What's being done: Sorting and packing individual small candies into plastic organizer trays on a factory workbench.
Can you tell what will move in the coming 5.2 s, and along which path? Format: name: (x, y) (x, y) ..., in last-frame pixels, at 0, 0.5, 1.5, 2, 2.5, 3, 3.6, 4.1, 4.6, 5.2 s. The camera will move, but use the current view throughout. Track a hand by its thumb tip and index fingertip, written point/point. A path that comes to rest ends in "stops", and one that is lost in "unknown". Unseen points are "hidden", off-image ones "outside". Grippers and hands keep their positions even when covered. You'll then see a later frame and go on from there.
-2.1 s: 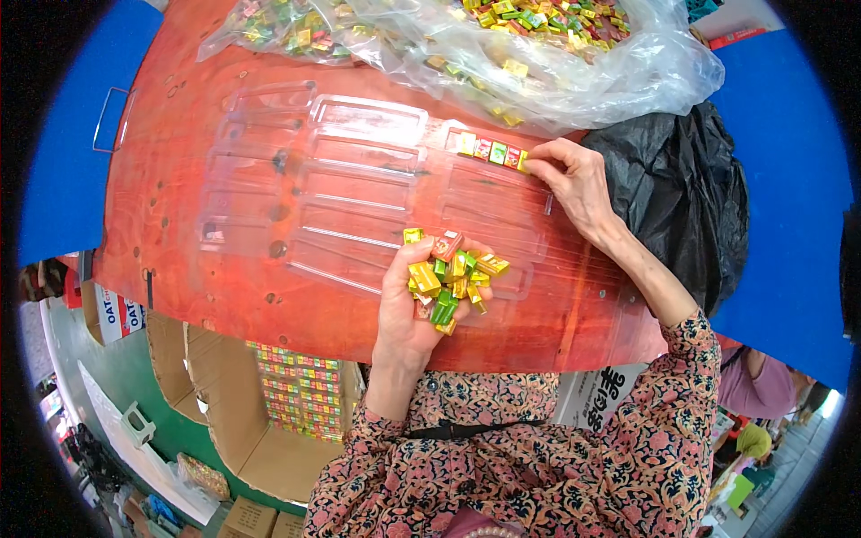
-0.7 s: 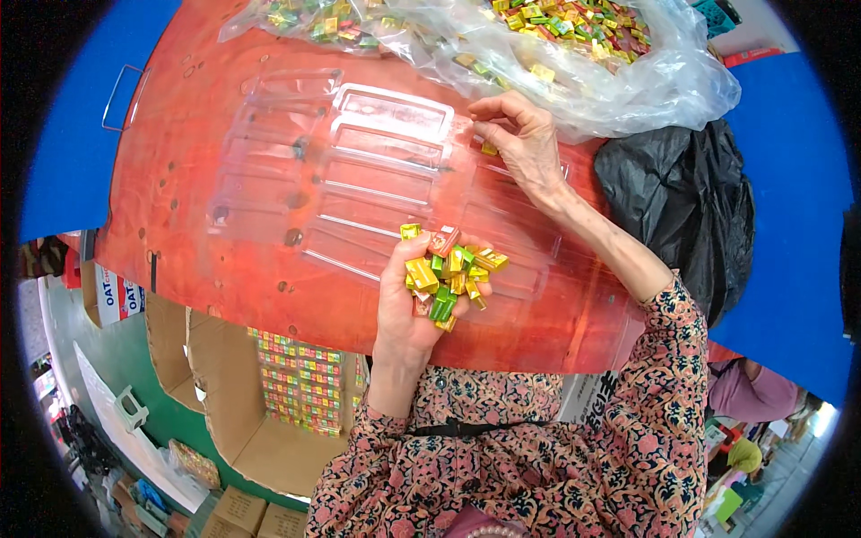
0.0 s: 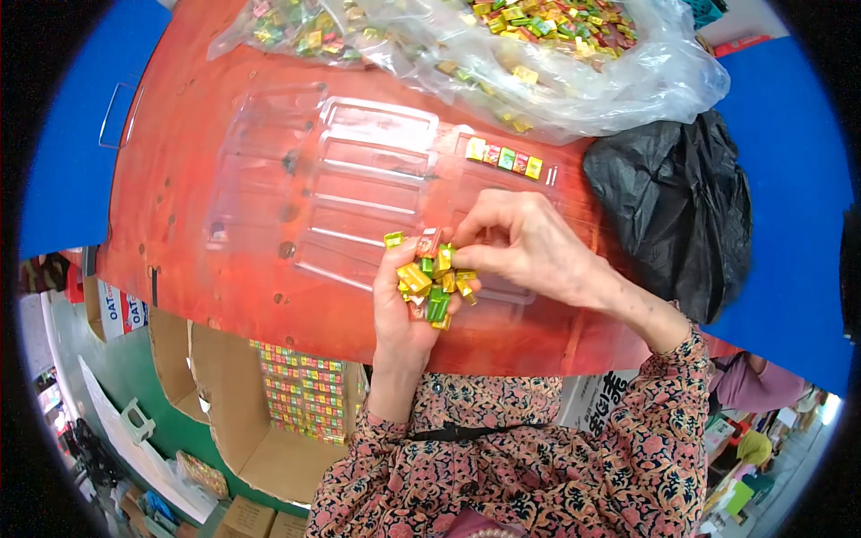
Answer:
handful of wrapped candies: (432, 280) (418, 274) (400, 282) (397, 286) (365, 296) (383, 294) (398, 295) (404, 295) (431, 282) (430, 283)
green wrapped candy: hidden (458, 225) (464, 138) stops
red wrapped candy: (429, 242) (392, 204) (314, 127) (314, 127) (433, 139) (548, 167) stops
yellow wrapped candy: hidden (489, 247) (508, 230) (508, 230) (508, 230) (508, 230) (508, 230) (501, 223) (503, 227) (503, 195)
left hand: (402, 240)/(445, 233) (379, 240)/(420, 227) (364, 246)/(400, 238) (358, 253)/(399, 246) (326, 264)/(361, 251) (342, 258)/(382, 248) (358, 260)/(397, 251) (368, 259)/(404, 249) (399, 242)/(438, 234) (395, 242)/(435, 235)
right hand: (465, 255)/(466, 243) (480, 224)/(480, 229) (476, 148)/(482, 147) (417, 128)/(422, 117) (317, 133)/(329, 119) (550, 173)/(558, 159) (544, 170)/(551, 161) (509, 230)/(522, 230) (516, 232)/(521, 223) (510, 187)/(502, 181)

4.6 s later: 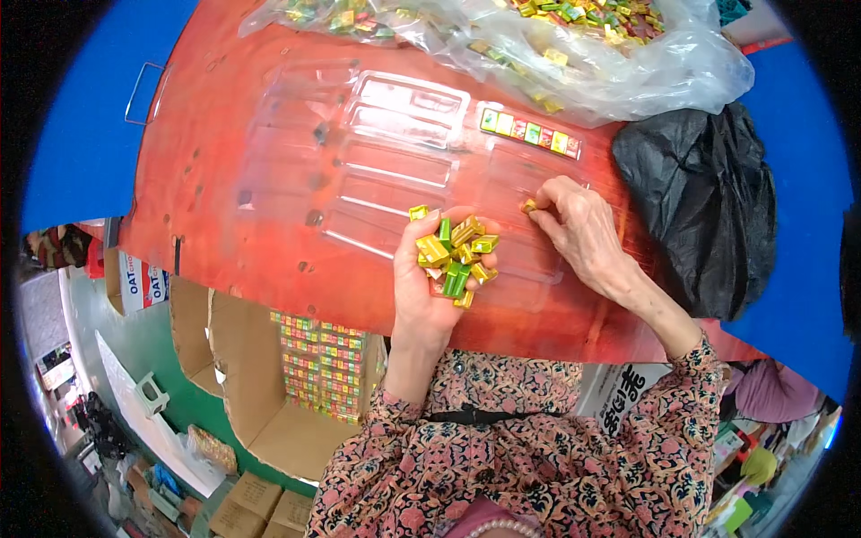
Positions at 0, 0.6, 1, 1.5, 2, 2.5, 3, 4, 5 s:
handful of wrapped candies: (455, 256) (453, 257) (458, 250) (460, 251) (460, 254) (455, 257) (465, 248) (468, 229) (440, 215)
yellow wrapped candy: (529, 206) (530, 174) (528, 167) stops
red wrapped candy: hidden hidden hidden (568, 180) (565, 176) (536, 169) stops
left hand: (424, 214)/(464, 208) (420, 215)/(461, 208) (426, 208)/(467, 204) (429, 211)/(468, 203) (429, 213)/(470, 206) (426, 213)/(465, 205) (437, 203)/(479, 200) (440, 191)/(473, 186) (413, 178)/(446, 170)
right hand: (541, 212)/(547, 203) (537, 167)/(529, 161) (536, 165)/(536, 160) (581, 181)/(584, 170) (572, 180)/(579, 177) (550, 167)/(558, 168) (533, 211)/(537, 196) (594, 131)/(594, 107) outside

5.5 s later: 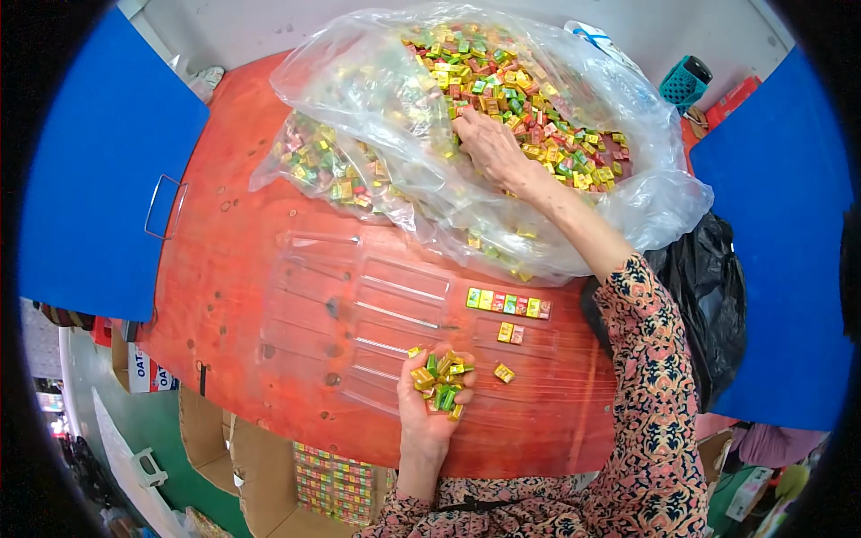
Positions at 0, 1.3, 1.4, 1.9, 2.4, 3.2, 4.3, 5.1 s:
handful of wrapped candies: (441, 381) (430, 393) (431, 395) (435, 411) (440, 412) stops
left hand: (418, 351)/(444, 345) (404, 365)/(430, 357) (404, 366)/(430, 358) (410, 383)/(439, 376) (417, 383)/(443, 375) (412, 384)/(442, 377) (413, 382)/(444, 373) (419, 382)/(448, 374)
right hand: (464, 140)/(464, 130) (468, 122)/(468, 110) (477, 127)/(477, 115) (540, 333)/(534, 328) (537, 327)/(522, 321) (538, 334)/(519, 327) (518, 318)/(517, 308) (530, 329)/(530, 314)

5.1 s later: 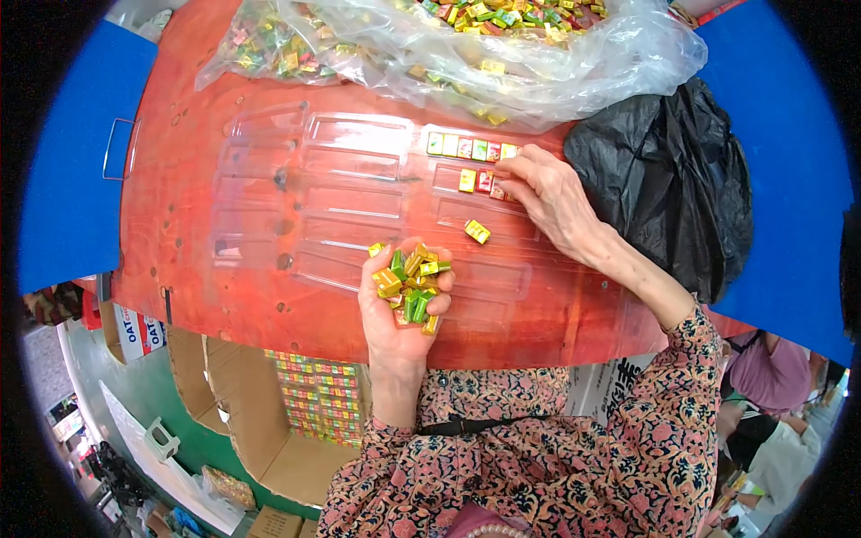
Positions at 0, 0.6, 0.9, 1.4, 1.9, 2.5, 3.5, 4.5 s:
handful of wrapped candies: (409, 282) (409, 282) (399, 281) (410, 279) (418, 271) (434, 276) (424, 273) (451, 287)
green wrapped candy: hidden hidden hidden hidden hidden (442, 300) (465, 260) hidden
green wrapped candy: hidden hidden hidden hidden (408, 254) (427, 255) (412, 253) (447, 267)
left hand: (376, 250)/(410, 236) (378, 247)/(412, 233) (369, 249)/(401, 233) (379, 246)/(413, 232) (385, 245)/(420, 231) (406, 245)/(437, 234) (392, 241)/(424, 232) (426, 246)/(466, 247)
right hand: (508, 185)/(506, 167) (489, 184)/(495, 176) (534, 191)/(532, 184) (521, 205)/(512, 190) (440, 318)/(441, 289) (459, 318)/(463, 295) (481, 264)/(482, 244) (473, 203)/(467, 197)

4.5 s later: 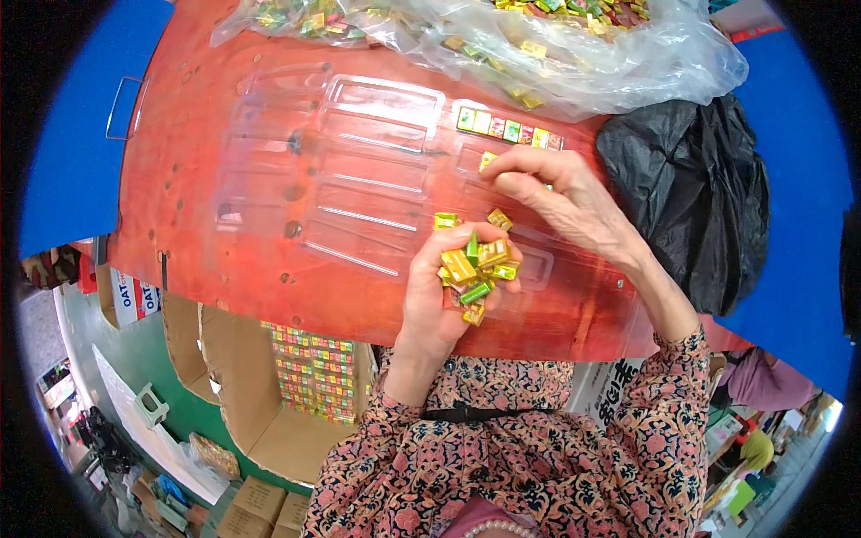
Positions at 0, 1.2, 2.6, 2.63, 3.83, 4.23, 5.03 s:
handful of wrapped candies: (474, 270) (475, 271) (446, 267) (447, 266) (441, 267) stops
green wrapped candy: (472, 249) (480, 243) (520, 154) (524, 159) (489, 163) stops
left hand: (451, 225)/(494, 230) (448, 219)/(504, 220) (413, 216)/(466, 226) (412, 215)/(465, 226) (402, 218)/(460, 228) stops
right hand: (506, 185)/(499, 178) (489, 235)/(475, 222) (521, 141)/(519, 132) (527, 144)/(524, 135) (498, 151)/(500, 146) (498, 159)/(503, 154) (502, 164)/(500, 153)

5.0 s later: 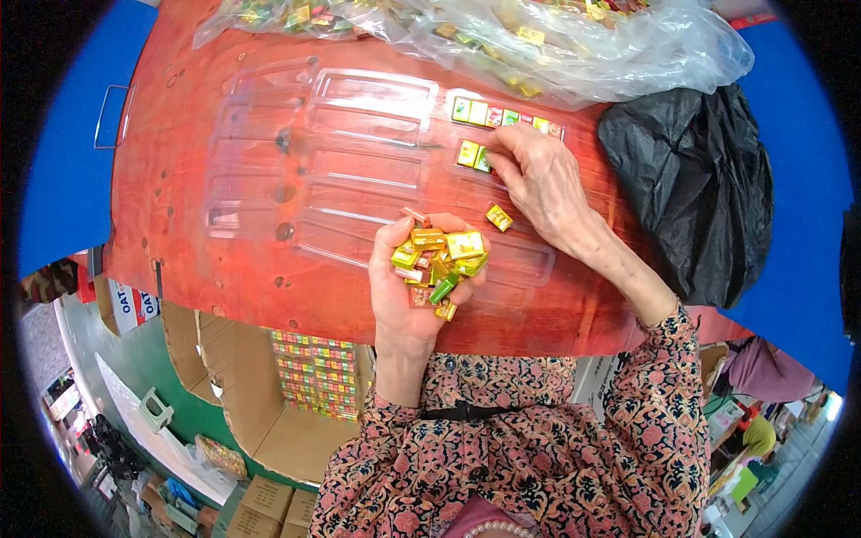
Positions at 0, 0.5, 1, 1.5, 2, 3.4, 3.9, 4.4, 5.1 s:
yellow wrapped candy: (499, 217) (499, 217) (496, 216) (526, 217) (526, 222) (498, 205) (536, 240) hidden hidden
yellow and white wrapped candy: (465, 245) (464, 244) (459, 240) (465, 236) (480, 224) hidden (478, 228) (633, 125) hidden
red wrapped candy: (414, 214) (415, 214) (411, 213) (412, 213) (418, 213) (441, 124) stops
left hand: (401, 212)/(454, 223) (401, 213)/(452, 224) (396, 211)/(447, 217) (399, 214)/(452, 209) (405, 217)/(464, 205) stops
right hand: (500, 156)/(498, 145) (497, 162)/(477, 155) (503, 228)/(500, 203) (522, 196)/(502, 200) (486, 232)/(483, 227) (508, 190)/(488, 194) (494, 236)/(498, 220) (655, 137)/(658, 123) (747, 60)/(742, 57)

